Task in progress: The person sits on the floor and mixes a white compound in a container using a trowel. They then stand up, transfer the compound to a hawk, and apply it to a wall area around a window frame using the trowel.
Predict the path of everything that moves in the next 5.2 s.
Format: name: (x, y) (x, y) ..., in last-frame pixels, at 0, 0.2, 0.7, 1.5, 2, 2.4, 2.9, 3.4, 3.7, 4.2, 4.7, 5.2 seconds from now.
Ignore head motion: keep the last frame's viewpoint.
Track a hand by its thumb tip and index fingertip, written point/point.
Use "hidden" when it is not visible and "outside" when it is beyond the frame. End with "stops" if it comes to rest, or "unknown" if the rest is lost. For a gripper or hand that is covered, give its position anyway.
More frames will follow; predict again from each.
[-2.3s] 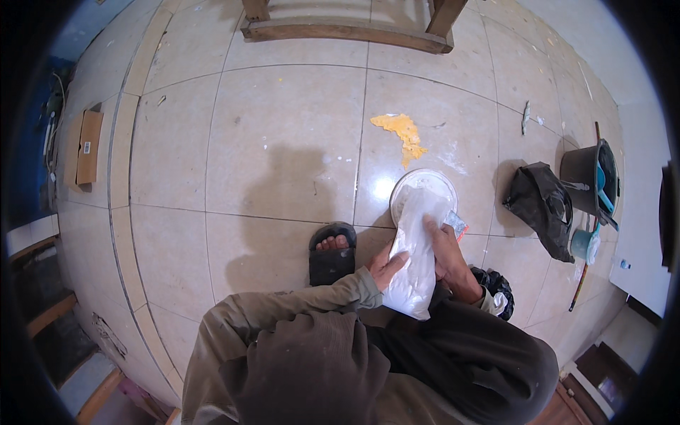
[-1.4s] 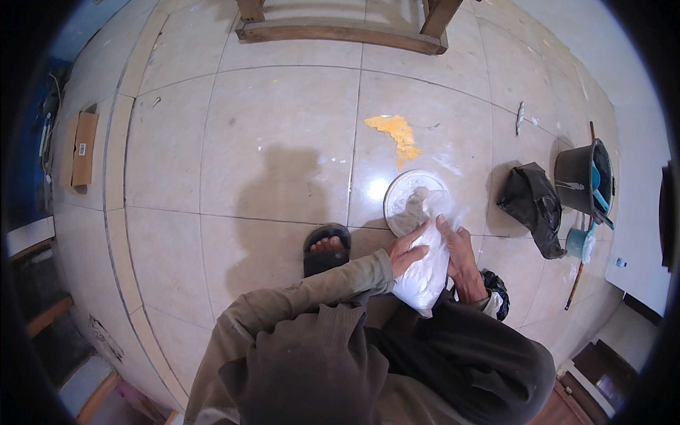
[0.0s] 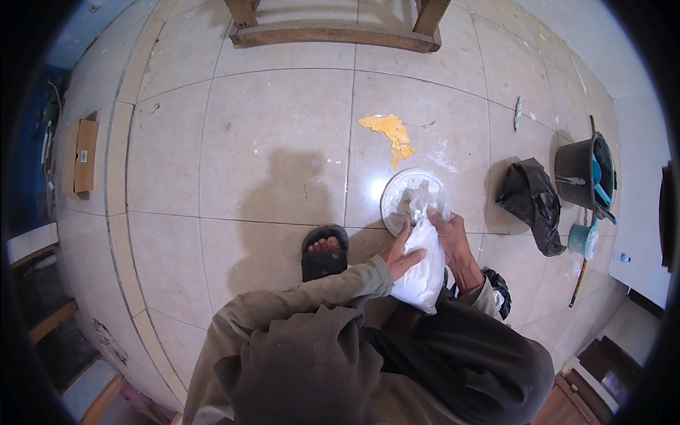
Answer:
clear plastic bag of white powder: (423, 258) (416, 257) (411, 258) (413, 288) (414, 279) (426, 260) (422, 252) (417, 262) (418, 263) (413, 269) (415, 276) (423, 271)
left hand: (423, 254)/(405, 219) (413, 254)/(401, 223) (410, 258)/(399, 229) (412, 294)/(409, 256) (414, 282)/(406, 243) (430, 259)/(418, 222) (417, 251)/(417, 224) (415, 258)/(411, 224) (415, 261)/(411, 225) (412, 270)/(408, 233) (414, 276)/(412, 239) (423, 274)/(416, 234)
right hand: (430, 213)/(425, 211) (417, 214)/(413, 207) (411, 217)/(408, 211) (422, 253)/(416, 249) (422, 242)/(419, 232) (437, 216)/(431, 215) (440, 198)/(423, 207) (420, 216)/(416, 215) (417, 222)/(414, 218) (412, 224)/(408, 222) (423, 226)/(418, 226) (438, 224)/(433, 221)

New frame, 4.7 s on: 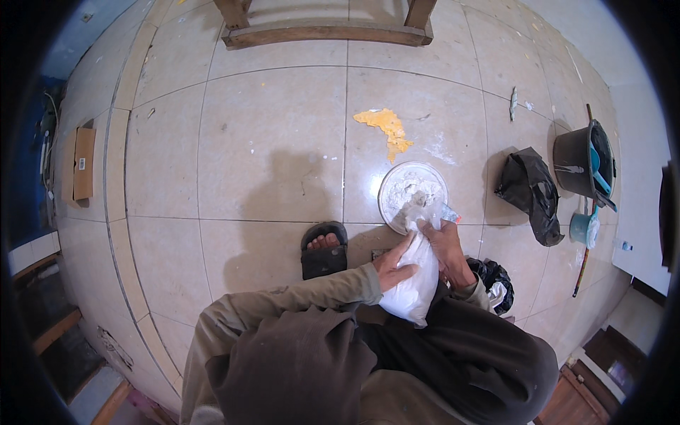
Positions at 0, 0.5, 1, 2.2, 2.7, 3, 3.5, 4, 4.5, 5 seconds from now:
clear plastic bag of white powder: (416, 270) (424, 265) (417, 259) (521, 196) (520, 204) stops
left hand: (415, 270)/(411, 233) (423, 268)/(416, 227) (416, 265)/(407, 230) (405, 247)/(396, 193) (395, 229)/(381, 185) (388, 222)/(376, 184) (380, 213)/(370, 184) (367, 199)/(363, 186) (375, 194)/(370, 194) (371, 197)/(366, 194)
right hand: (422, 219)/(417, 219) (437, 217)/(432, 214) (442, 212)/(431, 214) (560, 215)/(553, 194) (560, 225)/(555, 210) (557, 224)/(555, 218) (556, 213)/(557, 212) (461, 227)/(477, 217) (444, 222)/(445, 219) (458, 215)/(459, 212)

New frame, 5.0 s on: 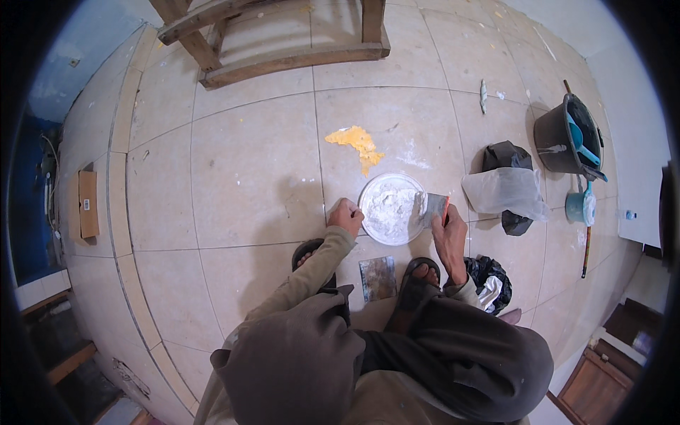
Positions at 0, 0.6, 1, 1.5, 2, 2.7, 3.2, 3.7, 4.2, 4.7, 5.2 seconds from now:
scraper with orange grip: (433, 208) (409, 206) (398, 206) (399, 202) (399, 203) (398, 212) (401, 210) (390, 215) (403, 194) (390, 206) (393, 208)
left hand: (356, 211)/(351, 209) (360, 210)/(358, 206) (361, 211)/(360, 207) (360, 211)/(360, 206) (360, 209)/(361, 205) (358, 202)/(359, 199) (358, 204)/(360, 199) (359, 200)/(361, 197) (358, 202)/(360, 197) (358, 201)/(360, 197) (360, 191)/(363, 187)
right hand: (438, 216)/(440, 213) (420, 221)/(419, 210) (410, 223)/(406, 211) (413, 215)/(407, 206) (417, 213)/(409, 205) (419, 221)/(409, 212) (423, 218)/(413, 210) (403, 217)/(396, 210) (419, 203)/(417, 196) (411, 213)/(401, 207) (411, 212)/(402, 207)

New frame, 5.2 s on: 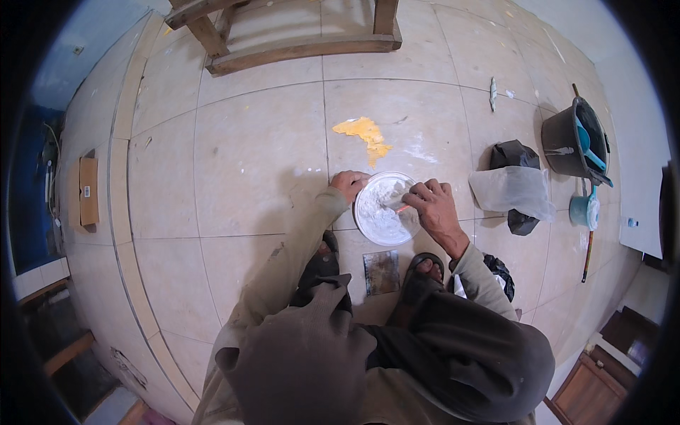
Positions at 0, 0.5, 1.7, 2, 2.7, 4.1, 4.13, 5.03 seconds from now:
scraper with orange grip: (399, 201) (385, 202) (402, 196) (393, 204) (398, 203) (398, 210) stops
left hand: (365, 183)/(368, 180) (352, 203)/(350, 202) (357, 206)/(352, 205) (355, 204)/(353, 200) stops
right hand: (417, 206)/(408, 200) (404, 203)/(394, 196) (411, 208)/(418, 203) (400, 213)/(406, 214) (405, 212)/(411, 211) stops

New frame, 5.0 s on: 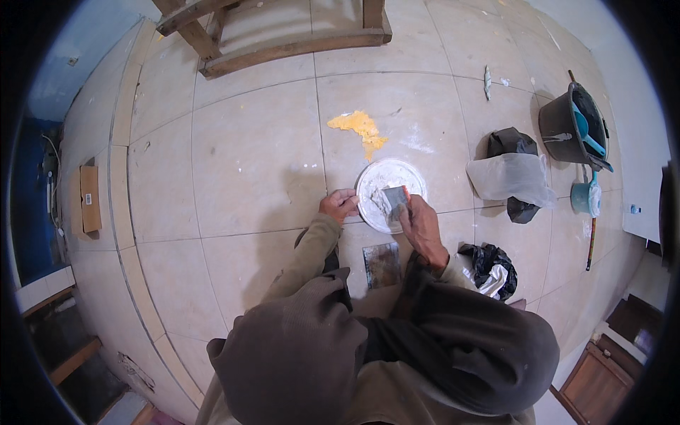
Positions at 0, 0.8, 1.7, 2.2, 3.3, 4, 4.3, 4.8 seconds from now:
scraper with orange grip: (396, 200) (390, 213) (391, 184) (393, 201) (400, 202) (415, 194) (419, 186) (411, 193)
right hand: (406, 208)/(412, 205) (401, 227)/(397, 218) (414, 196)/(404, 186) (411, 202)/(401, 194) (408, 212)/(409, 205) (423, 206)/(424, 199) (425, 198)/(425, 192) (421, 203)/(418, 194)

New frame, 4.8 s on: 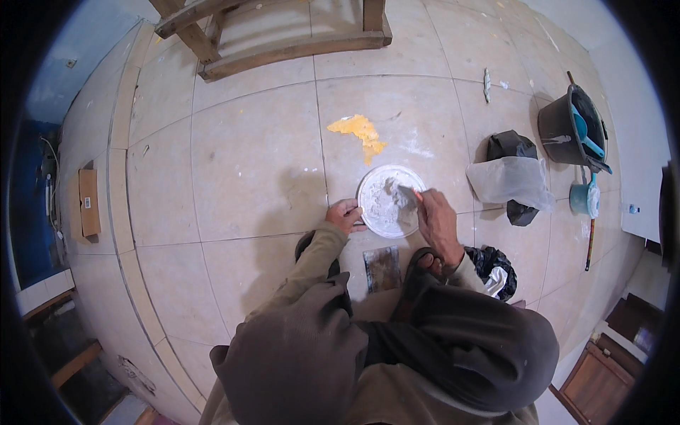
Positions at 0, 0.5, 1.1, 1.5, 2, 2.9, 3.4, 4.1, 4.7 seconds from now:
scraper with orange grip: (409, 197) (403, 201) (383, 192) (389, 200) (382, 214) (378, 191) (407, 186) (378, 177) (358, 189)
left hand: (361, 209)/(360, 204) (354, 199)/(355, 193) (349, 181)/(353, 176) (348, 180)/(354, 175) (349, 179)/(357, 174) (350, 183)/(353, 179) (350, 180)/(350, 174) (373, 183)/(370, 173) (353, 190)/(350, 168)
right hand: (420, 207)/(417, 197) (424, 202)/(418, 199) (398, 201)/(395, 195) (409, 201)/(404, 199) (397, 213)/(392, 211) (390, 198)/(395, 193) (412, 192)/(415, 191) (379, 274)/(367, 263) (409, 268)/(401, 256)

